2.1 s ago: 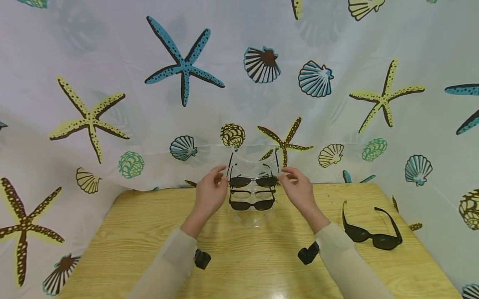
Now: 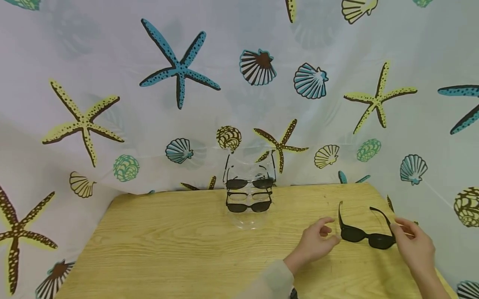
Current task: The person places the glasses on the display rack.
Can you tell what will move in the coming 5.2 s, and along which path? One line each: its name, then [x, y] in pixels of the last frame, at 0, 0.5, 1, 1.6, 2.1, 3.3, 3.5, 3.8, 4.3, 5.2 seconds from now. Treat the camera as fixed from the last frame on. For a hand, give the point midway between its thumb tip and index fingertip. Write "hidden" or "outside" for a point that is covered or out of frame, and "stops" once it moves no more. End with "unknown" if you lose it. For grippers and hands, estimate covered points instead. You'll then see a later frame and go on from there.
black thick-framed sunglasses: [367, 237] [367, 237] [367, 236] [365, 237] [363, 237] [337, 213] [333, 209] [330, 205] [324, 196] [294, 179]
left hand: [316, 218] [322, 220] [325, 220] [323, 219] [317, 214] [293, 191] [290, 187] [286, 183] [280, 175] [252, 162]
right hand: [366, 211] [372, 218] [365, 220] [364, 221] [360, 220] [339, 199] [336, 195] [332, 191] [326, 183] [298, 167]

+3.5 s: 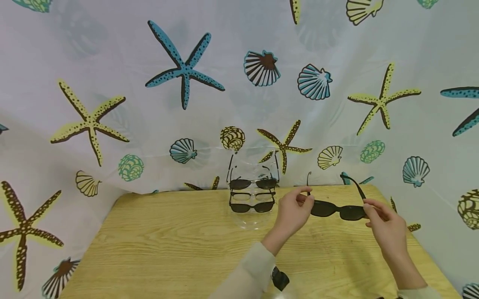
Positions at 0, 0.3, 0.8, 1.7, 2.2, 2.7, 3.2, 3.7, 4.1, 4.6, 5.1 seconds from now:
black thick-framed sunglasses: [338, 209] [334, 205] [327, 196] [297, 179] [280, 176] [268, 175] [261, 173] [255, 170] stops
left hand: [294, 188] [290, 184] [284, 176] [256, 162] [241, 160] [230, 159] [222, 159] [220, 156] stops
right hand: [340, 196] [336, 192] [329, 184] [301, 168] [286, 165] [275, 164] [267, 162] [263, 159] stops

